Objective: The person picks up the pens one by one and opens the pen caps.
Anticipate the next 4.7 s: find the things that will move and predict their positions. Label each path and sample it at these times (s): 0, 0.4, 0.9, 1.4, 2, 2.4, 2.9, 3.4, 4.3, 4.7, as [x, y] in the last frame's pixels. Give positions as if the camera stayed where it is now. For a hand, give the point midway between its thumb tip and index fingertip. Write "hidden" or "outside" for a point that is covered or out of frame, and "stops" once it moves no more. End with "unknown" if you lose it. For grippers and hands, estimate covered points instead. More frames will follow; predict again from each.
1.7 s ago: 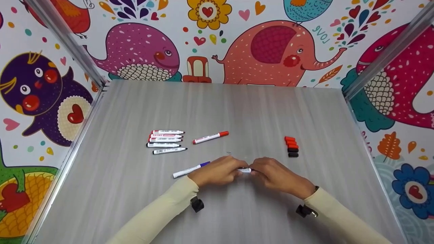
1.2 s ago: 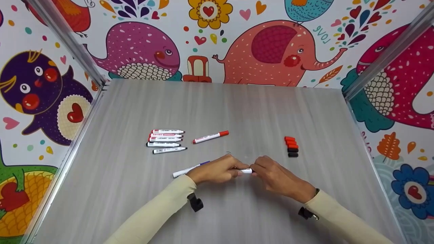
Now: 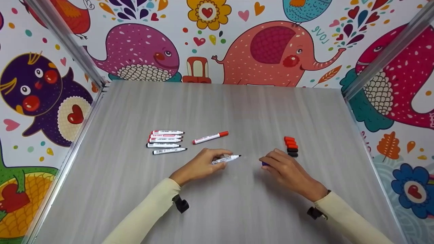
white marker with blue end: [224, 160] [222, 159] [215, 157] [209, 155] [204, 156] [201, 156] [193, 156] [187, 157] [179, 156] [176, 155]
blue marker cap: [265, 163] [267, 163] [269, 162] [270, 162] [273, 162] [276, 163] [278, 163] [282, 164] [288, 164] [290, 165]
left hand: [230, 163] [227, 163] [217, 161] [210, 161] [206, 161] [203, 161] [195, 161] [189, 160] [182, 159] [179, 159]
right hand: [261, 169] [264, 167] [268, 167] [269, 167] [272, 167] [275, 167] [277, 169] [281, 170] [287, 170] [289, 169]

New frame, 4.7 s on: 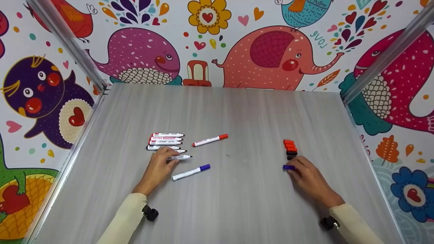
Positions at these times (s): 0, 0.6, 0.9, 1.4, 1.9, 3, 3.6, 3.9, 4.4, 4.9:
white marker with blue end: [176, 157] [174, 158] [173, 158] [172, 156] [172, 156] [165, 158] stops
left hand: [179, 161] [176, 161] [175, 161] [173, 159] [172, 159] [182, 166] [187, 171] [188, 172] [185, 175] [185, 175]
right hand: [288, 172] [290, 172] [290, 172] [291, 169] [291, 169] [286, 169] [274, 171] [264, 170] [252, 169] [237, 172]

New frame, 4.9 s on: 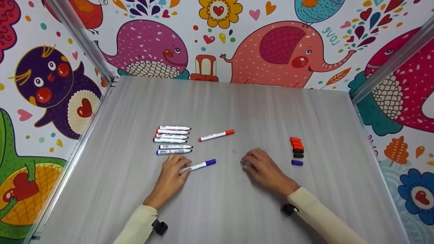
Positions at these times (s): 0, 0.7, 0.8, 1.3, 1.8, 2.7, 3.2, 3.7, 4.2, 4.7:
white marker with blue tip: [194, 167] [195, 167] [195, 167] [196, 166] [203, 166] [225, 163] [235, 160] [241, 160] [244, 160] [243, 164]
blue marker cap: [211, 162] [210, 162] [210, 162] [210, 162] [216, 165] [238, 164] [248, 162] [252, 161] hidden hidden
left hand: [190, 169] [195, 170] [195, 170] [197, 170] [201, 170] [223, 167] [234, 164] [240, 164] [243, 166] [244, 169]
right hand: [242, 168] [223, 167] [220, 167] [211, 167] [216, 170] [242, 169] [249, 167] [246, 167] [248, 167] [248, 170]

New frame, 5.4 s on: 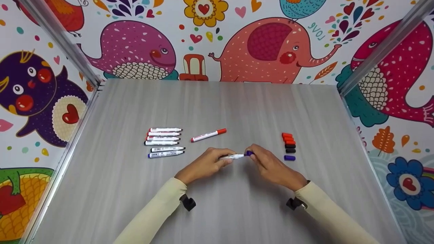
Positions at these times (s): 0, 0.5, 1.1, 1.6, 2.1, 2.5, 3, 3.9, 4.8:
white marker with blue tip: [231, 157] [231, 156] [229, 156] [224, 155] [216, 157] [209, 159] [199, 160] [182, 162] [171, 160]
blue marker cap: [249, 153] [252, 152] [250, 153] [252, 153] [260, 153] [266, 156] [272, 159] [284, 161] [290, 160]
left hand: [235, 162] [233, 163] [232, 160] [225, 159] [217, 161] [209, 162] [199, 164] [182, 165] [172, 164]
right hand: [247, 161] [247, 158] [248, 159] [249, 159] [257, 158] [264, 162] [270, 165] [282, 166] [288, 164]

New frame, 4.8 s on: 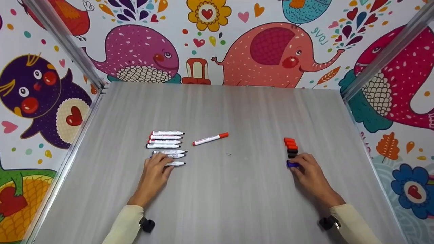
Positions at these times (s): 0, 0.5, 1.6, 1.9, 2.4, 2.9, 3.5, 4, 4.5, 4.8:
white marker with blue tip: [172, 164] [170, 162] [172, 159] [164, 159] stops
white marker with red cap: [210, 139] [210, 139] [210, 139] [210, 139] [210, 139] [210, 139] [210, 139] [210, 139] [210, 139] [220, 136]
left hand: [173, 167] [170, 166] [174, 162] [181, 160] [191, 155] [200, 151] [207, 147] [213, 144] stops
right hand: [291, 169] [292, 168] [288, 165] [280, 161] [265, 157] [257, 152] [247, 150] [239, 147] [232, 144] [230, 143]

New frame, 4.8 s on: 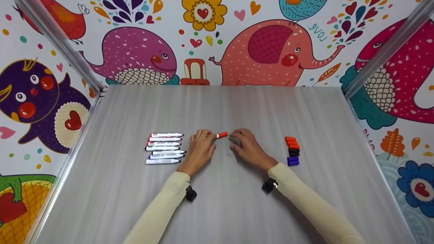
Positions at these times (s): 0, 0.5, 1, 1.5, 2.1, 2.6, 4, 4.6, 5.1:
white marker with red cap: [218, 136] [217, 138] [220, 144] [230, 148] [238, 155] [243, 159] [240, 160] stops
left hand: [216, 144] [215, 143] [217, 147] [226, 152] [234, 158] [237, 162] [241, 165] stops
right hand: [230, 144] [226, 142] [229, 147] [234, 152] [240, 160] [243, 164] [243, 165] stops

